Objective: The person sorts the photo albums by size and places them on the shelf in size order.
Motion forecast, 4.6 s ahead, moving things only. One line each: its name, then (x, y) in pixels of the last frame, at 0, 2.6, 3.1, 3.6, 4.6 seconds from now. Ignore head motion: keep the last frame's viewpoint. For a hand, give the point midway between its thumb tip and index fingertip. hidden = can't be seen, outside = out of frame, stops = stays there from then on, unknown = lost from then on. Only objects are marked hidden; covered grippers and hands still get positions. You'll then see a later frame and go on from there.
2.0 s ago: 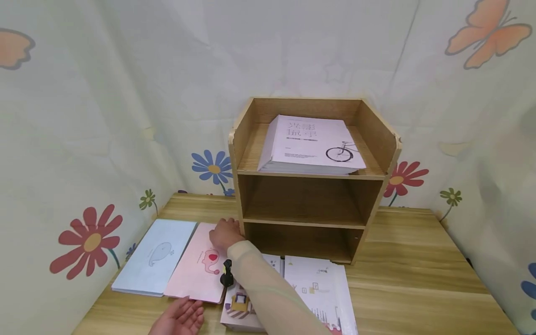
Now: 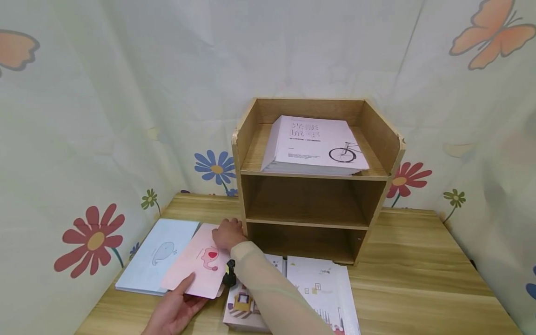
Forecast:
pink elephant photo album stack: (201, 261) (172, 278) (194, 277) (220, 278) (261, 286)
right hand: (216, 228) (208, 252) (230, 254) (254, 253) (283, 248)

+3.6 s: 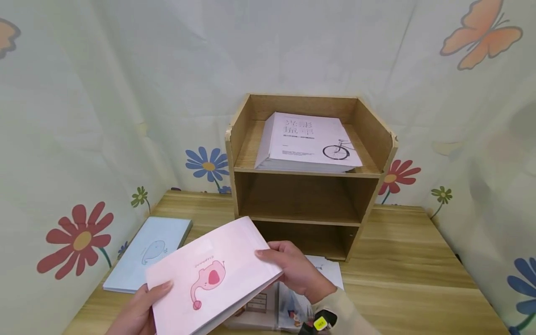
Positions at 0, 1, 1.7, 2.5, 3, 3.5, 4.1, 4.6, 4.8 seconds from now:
pink elephant photo album stack: (213, 276) (255, 283) (267, 268) (275, 250) (280, 240) (280, 239) (274, 232) (271, 227) (270, 227)
left hand: (175, 274) (215, 299) (234, 284) (250, 268) (250, 262) (251, 261) (247, 250) (243, 245) (242, 243)
right hand: (248, 251) (277, 246) (290, 244) (289, 278) (294, 270) (297, 267) (291, 255) (286, 250) (285, 248)

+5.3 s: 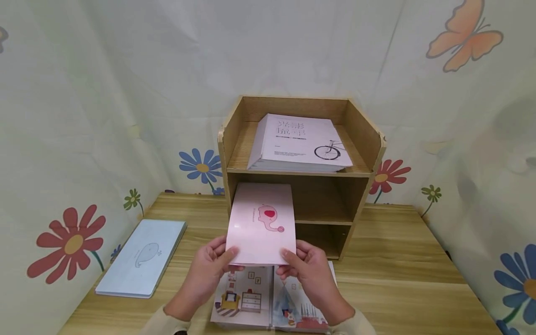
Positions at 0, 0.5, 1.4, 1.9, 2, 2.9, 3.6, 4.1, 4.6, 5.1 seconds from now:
pink elephant photo album stack: (262, 222) (262, 214) (262, 204) (263, 199) stops
left hand: (234, 239) (233, 228) (235, 218) (233, 217) (233, 216) (234, 212) (233, 217) (226, 234) (199, 253) (161, 258)
right hand: (276, 244) (275, 235) (276, 229) (277, 221) (278, 220) (277, 214) (272, 221) (254, 236) (225, 261) (202, 273)

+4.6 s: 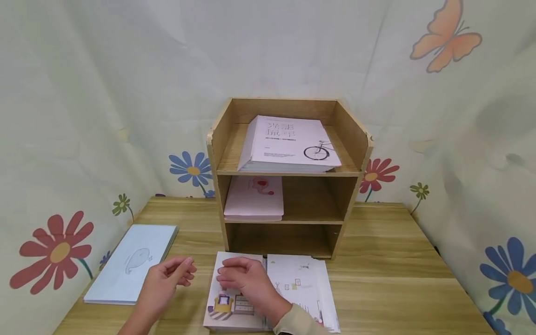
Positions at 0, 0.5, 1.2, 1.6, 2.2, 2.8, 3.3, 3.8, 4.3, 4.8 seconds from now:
light blue whale photo album stack: (133, 262) (133, 262) (133, 262) (137, 263) (135, 263) (142, 263) (141, 263) (142, 261) (143, 258) (147, 258)
left hand: (191, 257) (152, 263) (105, 271) (100, 280) (98, 283) (106, 283) (106, 283) unknown
right hand: (217, 264) (194, 277) (169, 279) (157, 286) (153, 284) (150, 286) (154, 281) (154, 276) (153, 273) (159, 270)

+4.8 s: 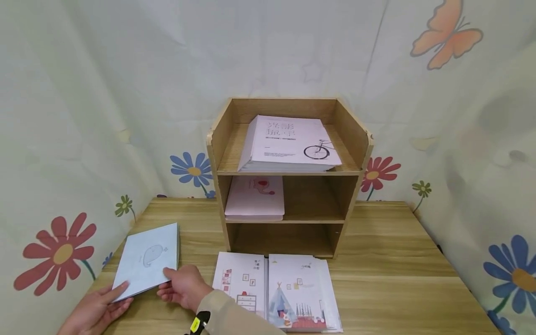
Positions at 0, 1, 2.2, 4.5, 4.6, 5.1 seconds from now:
light blue whale photo album stack: (148, 259) (151, 245) (165, 234) (235, 271) (240, 269) (265, 257)
left hand: (129, 280) (134, 267) (142, 260) (196, 314) (208, 309) (235, 287)
right hand: (160, 271) (171, 258) (189, 247) (264, 296) (268, 295) (288, 287)

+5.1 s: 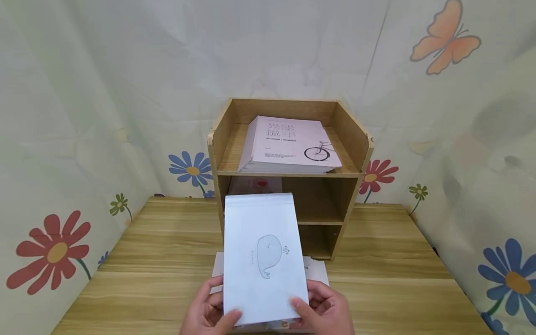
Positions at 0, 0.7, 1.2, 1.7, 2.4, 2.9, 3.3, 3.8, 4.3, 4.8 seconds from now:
light blue whale photo album stack: (264, 258) (291, 243) (305, 238) (313, 233) stops
left hand: (234, 288) (258, 271) (273, 263) (281, 256) (286, 251) (287, 251) (288, 251) (288, 249) (286, 249) (285, 253)
right hand: (287, 288) (313, 275) (325, 268) (332, 262) (337, 256) (337, 254) (336, 254) (335, 250) (335, 253) (337, 256)

